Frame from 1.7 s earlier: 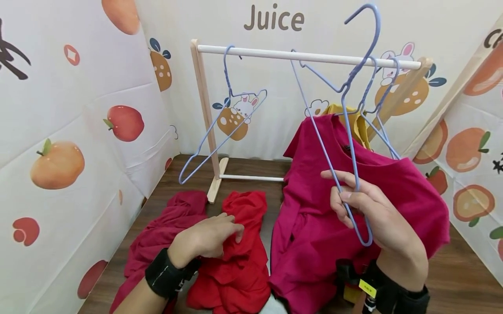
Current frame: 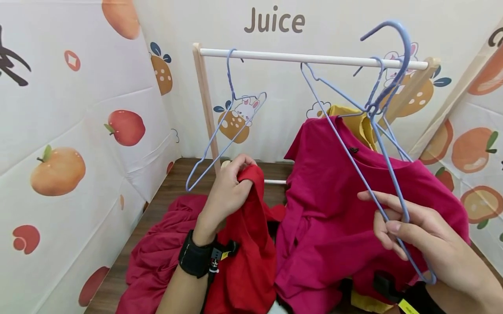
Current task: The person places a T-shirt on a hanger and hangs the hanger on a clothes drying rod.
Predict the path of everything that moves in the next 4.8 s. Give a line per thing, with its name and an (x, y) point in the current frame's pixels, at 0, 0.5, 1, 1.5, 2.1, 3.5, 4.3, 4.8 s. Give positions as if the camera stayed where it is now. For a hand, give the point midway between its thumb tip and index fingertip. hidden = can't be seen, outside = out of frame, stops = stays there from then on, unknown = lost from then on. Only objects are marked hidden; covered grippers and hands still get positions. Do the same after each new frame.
blue wire hanger: (372, 112) (388, 126) (362, 149) (341, 175) (319, 200) (290, 182) (284, 181) (281, 181)
bright red T-shirt: (248, 244) (244, 245) (244, 244) (237, 243) (232, 241) (236, 239) (241, 240) (244, 246)
left hand: (253, 174) (247, 171) (233, 164) (220, 161) (191, 152) (212, 153) (239, 163) (251, 171)
right hand: (379, 209) (392, 228) (385, 229) (379, 243) (377, 262) (364, 248) (349, 246) (345, 246)

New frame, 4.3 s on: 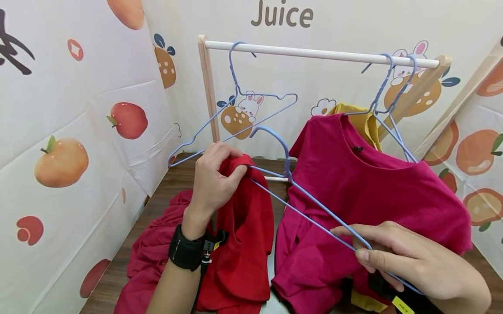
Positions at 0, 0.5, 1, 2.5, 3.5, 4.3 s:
blue wire hanger: (288, 179) (285, 178) (283, 178) (268, 163) (275, 172) (267, 161)
bright red T-shirt: (244, 237) (246, 243) (249, 244) (247, 239) (247, 243) (252, 243)
left hand: (244, 160) (255, 168) (264, 175) (260, 165) (265, 168) (260, 162)
right hand: (353, 246) (349, 246) (345, 245) (318, 229) (267, 214) (281, 229)

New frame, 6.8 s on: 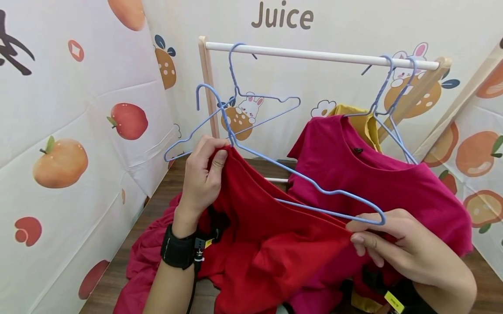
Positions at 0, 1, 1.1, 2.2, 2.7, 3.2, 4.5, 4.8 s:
blue wire hanger: (234, 145) (240, 150) (241, 151) (256, 168) (253, 167) (266, 173) (256, 155) (257, 156)
bright red T-shirt: (267, 242) (288, 248) (288, 248) (287, 248) (283, 251) (280, 252) (273, 247) (274, 247)
left hand: (228, 148) (233, 152) (234, 153) (245, 166) (245, 167) (256, 171) (244, 154) (247, 156)
right hand: (356, 245) (400, 255) (400, 254) (379, 225) (352, 214) (322, 221) (332, 228) (332, 229)

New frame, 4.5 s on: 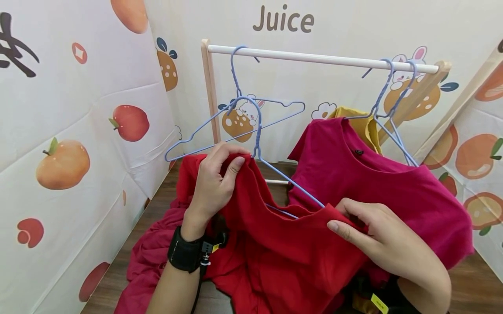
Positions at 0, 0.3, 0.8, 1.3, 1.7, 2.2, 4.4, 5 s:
blue wire hanger: (258, 157) (259, 158) (266, 153) (293, 151) (307, 144) (347, 116) (343, 114) (343, 114)
bright red T-shirt: (275, 249) (275, 248) (286, 249) (303, 244) (315, 235) (330, 221) (308, 216) (308, 216)
left hand: (246, 156) (248, 157) (246, 157) (246, 158) (237, 155) (236, 155) (179, 146) (206, 161)
right hand: (334, 229) (334, 230) (350, 230) (383, 229) (400, 220) (416, 200) (356, 202) (295, 204)

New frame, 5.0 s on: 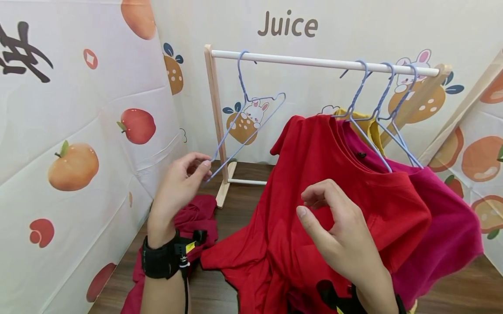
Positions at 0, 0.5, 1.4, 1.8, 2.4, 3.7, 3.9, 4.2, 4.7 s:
blue wire hanger: (247, 100) (252, 102) (255, 104) (263, 104) (276, 103) (343, 66) (345, 67) (327, 73) (312, 81)
dark crimson T-shirt: (187, 229) (187, 229) (187, 229) (187, 229) (187, 229) (224, 219) (229, 221) (230, 220) (226, 220)
left hand: (212, 163) (255, 178) (205, 164) (174, 176) (200, 249) (225, 163) (233, 170) (234, 173) (234, 176)
right hand: (302, 206) (280, 194) (307, 178) (317, 181) (332, 187) (421, 215) (422, 215) (416, 217) (407, 213)

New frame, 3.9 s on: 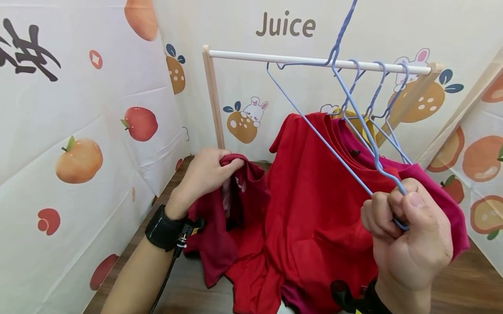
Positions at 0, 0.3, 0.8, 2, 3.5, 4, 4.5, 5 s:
blue wire hanger: (332, 65) (316, 71) (305, 79) (301, 85) hidden hidden (241, 139) (233, 142)
dark crimson T-shirt: (222, 214) (225, 213) (220, 213) (220, 211) (213, 210) (213, 212) (209, 213) (208, 213)
left hand: (230, 166) (231, 169) (232, 173) (224, 170) (197, 158) (211, 152) stops
right hand: (407, 209) (401, 211) (394, 207) (406, 210) unknown

